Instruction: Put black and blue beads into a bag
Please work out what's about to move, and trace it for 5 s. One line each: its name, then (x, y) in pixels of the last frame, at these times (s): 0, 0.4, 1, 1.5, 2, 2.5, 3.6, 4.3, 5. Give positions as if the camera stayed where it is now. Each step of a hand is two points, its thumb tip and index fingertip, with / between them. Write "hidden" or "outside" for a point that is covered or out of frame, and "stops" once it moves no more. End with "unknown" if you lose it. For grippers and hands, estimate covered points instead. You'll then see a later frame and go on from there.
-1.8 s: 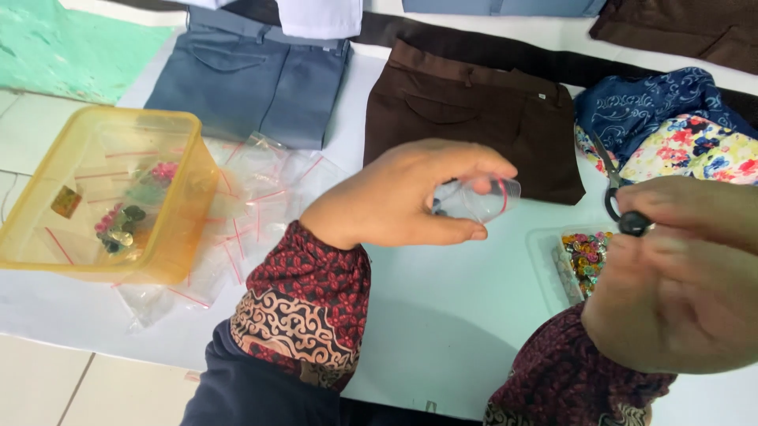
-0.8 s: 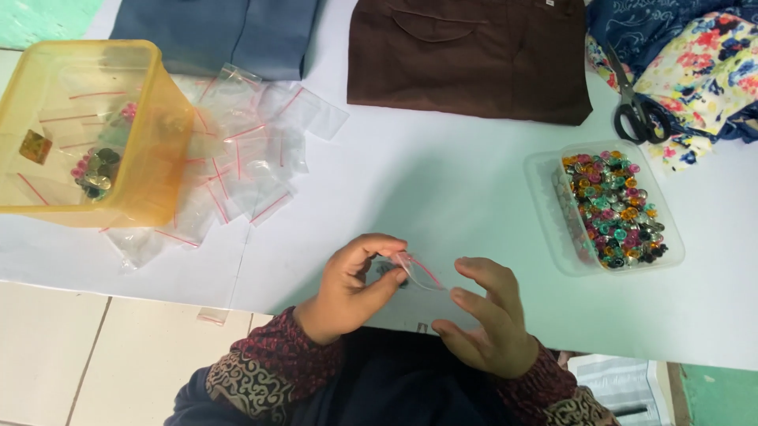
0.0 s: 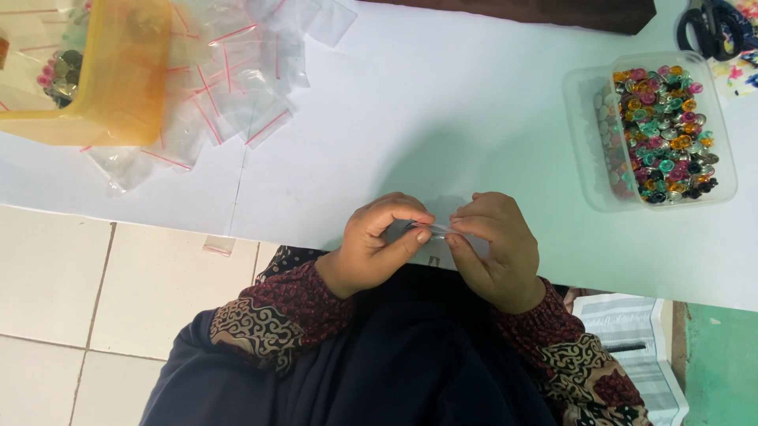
small clear zip bag with black beads: (439, 225) (442, 240) (456, 227) (447, 221) (450, 208) (449, 205) (455, 240) (456, 247) (451, 235)
left hand: (429, 228)/(431, 216) (431, 224)/(440, 222) (437, 230)/(440, 219) (431, 220)/(437, 221) (441, 234)/(440, 211) (437, 227)/(444, 209) (432, 223)/(443, 216) (431, 228)/(443, 225) (433, 228)/(442, 224)
right hand: (448, 233)/(453, 223) (457, 235)/(466, 219) (452, 230)/(459, 222) (457, 227)/(469, 208) (447, 240)/(465, 204) (457, 230)/(470, 202) (466, 226)/(474, 223) (468, 233)/(470, 230) (471, 228)/(474, 225)

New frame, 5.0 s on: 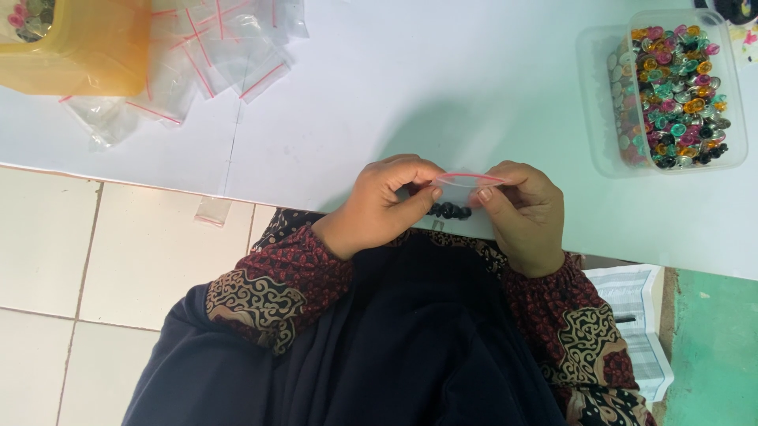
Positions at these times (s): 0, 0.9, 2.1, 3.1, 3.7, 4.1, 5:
small clear zip bag with black beads: (458, 195) (455, 202) outside hidden hidden hidden hidden
left hand: (440, 187)/(450, 181) (440, 187)/(448, 186) outside (357, 254)/(365, 221) (436, 249)/(447, 224) (436, 247)/(444, 222) (430, 245)/(440, 222)
right hand: (480, 189)/(482, 186) (486, 195)/(486, 188) outside (413, 233)/(411, 214) (453, 219)/(459, 207) (450, 224)/(455, 208) (647, 193)/(667, 178)

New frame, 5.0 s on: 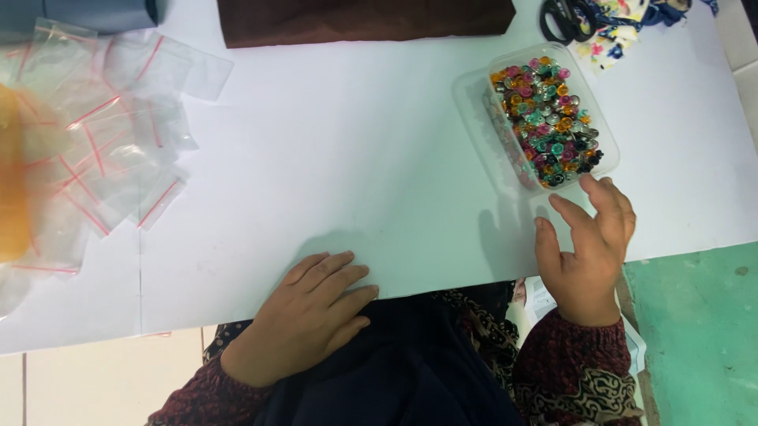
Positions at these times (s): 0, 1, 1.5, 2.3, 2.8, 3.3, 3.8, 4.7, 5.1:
teal bead: hidden hidden hidden hidden hidden hidden hidden (365, 227) (388, 226)
left hand: (369, 318)/(373, 292) (373, 312)/(378, 287) (373, 316)/(377, 291) (371, 316)/(376, 291) (399, 310)/(414, 280) (534, 167)/(527, 171) (527, 151)/(516, 154) (357, 230)/(363, 223) (397, 201)/(407, 190)
right hand: (543, 215)/(553, 201) (527, 211)/(514, 157) (567, 142)/(551, 126) (563, 167)/(545, 153) (604, 169)/(586, 162) (593, 175)/(592, 163) (556, 160)/(563, 150) (383, 220)/(388, 222) (511, 188)/(513, 181)

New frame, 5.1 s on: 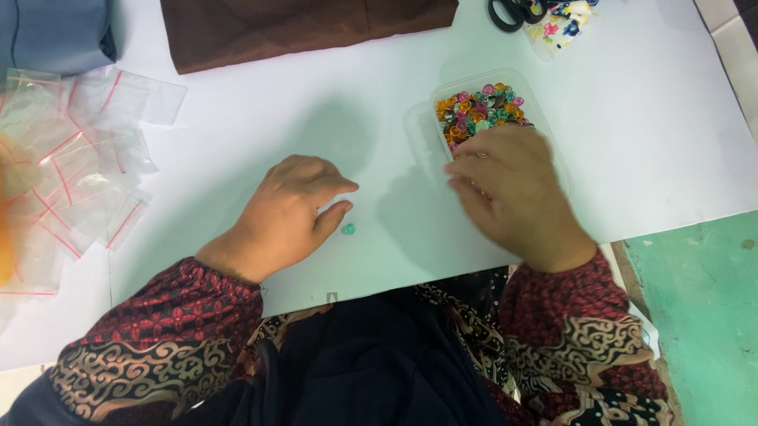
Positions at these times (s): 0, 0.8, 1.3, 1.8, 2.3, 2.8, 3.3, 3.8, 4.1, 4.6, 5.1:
teal bead: hidden hidden hidden hidden (356, 164) (325, 201) (326, 204) (306, 197) hidden hidden hidden
teal bead: hidden hidden hidden hidden (461, 223) (345, 216) (339, 208) (329, 197) hidden hidden hidden
left hand: (345, 202)/(354, 190) (461, 153)/(470, 148) (480, 142)/(478, 146) (493, 141)/(482, 145) (356, 172)/(358, 162) (326, 210)/(322, 203) (327, 212)/(324, 199) (313, 202)/(310, 187) (320, 185)/(318, 177) (488, 153)/(492, 161) (490, 167)/(480, 170)
right hand: (450, 178)/(451, 171) (509, 147)/(501, 142) (508, 147)/(497, 141) (512, 151)/(511, 142) (470, 220)/(466, 215) (352, 227)/(350, 205) (341, 211)/(341, 201) (346, 213)/(342, 199) (535, 153)/(529, 137) (533, 139)/(529, 124) (534, 132)/(530, 125)

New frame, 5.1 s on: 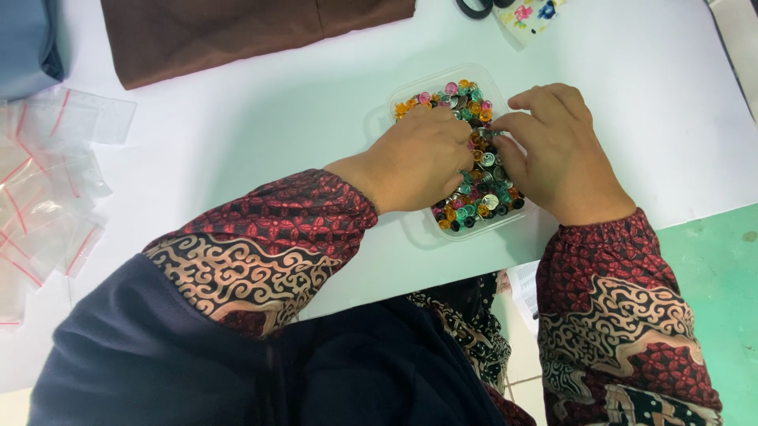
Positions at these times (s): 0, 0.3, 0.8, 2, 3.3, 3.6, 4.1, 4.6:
teal bead: (465, 176) (398, 188) (227, 173) hidden hidden hidden hidden hidden
teal bead: hidden (475, 156) (246, 185) hidden hidden hidden hidden hidden
teal bead: hidden hidden hidden hidden (408, 143) (272, 179) (256, 192) (254, 196)
teal bead: hidden hidden hidden hidden hidden (453, 163) (249, 193) (261, 195)
left hand: (459, 172)/(449, 176) (391, 190)/(399, 182) (229, 180)/(227, 173) (286, 181)/(296, 175) (401, 148)/(409, 140) (273, 183)/(275, 173) (254, 195)/(256, 189) (255, 202)/(260, 188)
right hand: (502, 134)/(496, 128) (480, 158)/(473, 147) (256, 190)/(246, 184) (484, 160)/(471, 148) (511, 142)/(513, 135) (456, 157)/(460, 163) (250, 193)/(248, 185) (262, 192)/(254, 188)

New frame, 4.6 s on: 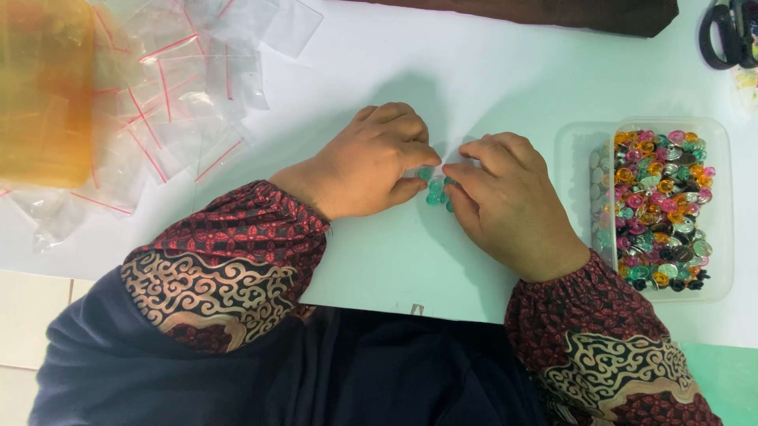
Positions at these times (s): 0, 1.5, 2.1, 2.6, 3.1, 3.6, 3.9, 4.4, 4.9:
teal bead: hidden hidden (644, 164) (508, 151) (436, 156) (431, 155) (432, 152) (424, 155) (419, 168)
teal bead: hidden hidden hidden hidden hidden hidden (683, 171) (439, 161) (437, 165)
left hand: (422, 179)/(434, 167) (629, 156)/(640, 162) (634, 160)/(631, 160) (499, 158)/(500, 149) (426, 166)/(430, 157) (424, 166)/(425, 155) (423, 159)/(422, 149) (418, 159)/(413, 156) (399, 157)/(426, 158)
right hand: (452, 178)/(444, 170) (726, 212)/(738, 193) (692, 186)/(696, 182) (686, 188)/(689, 171) (698, 178)/(691, 166) (669, 183)/(676, 171) (683, 174)/(691, 165) (445, 165)/(442, 157) (459, 173)/(449, 162)

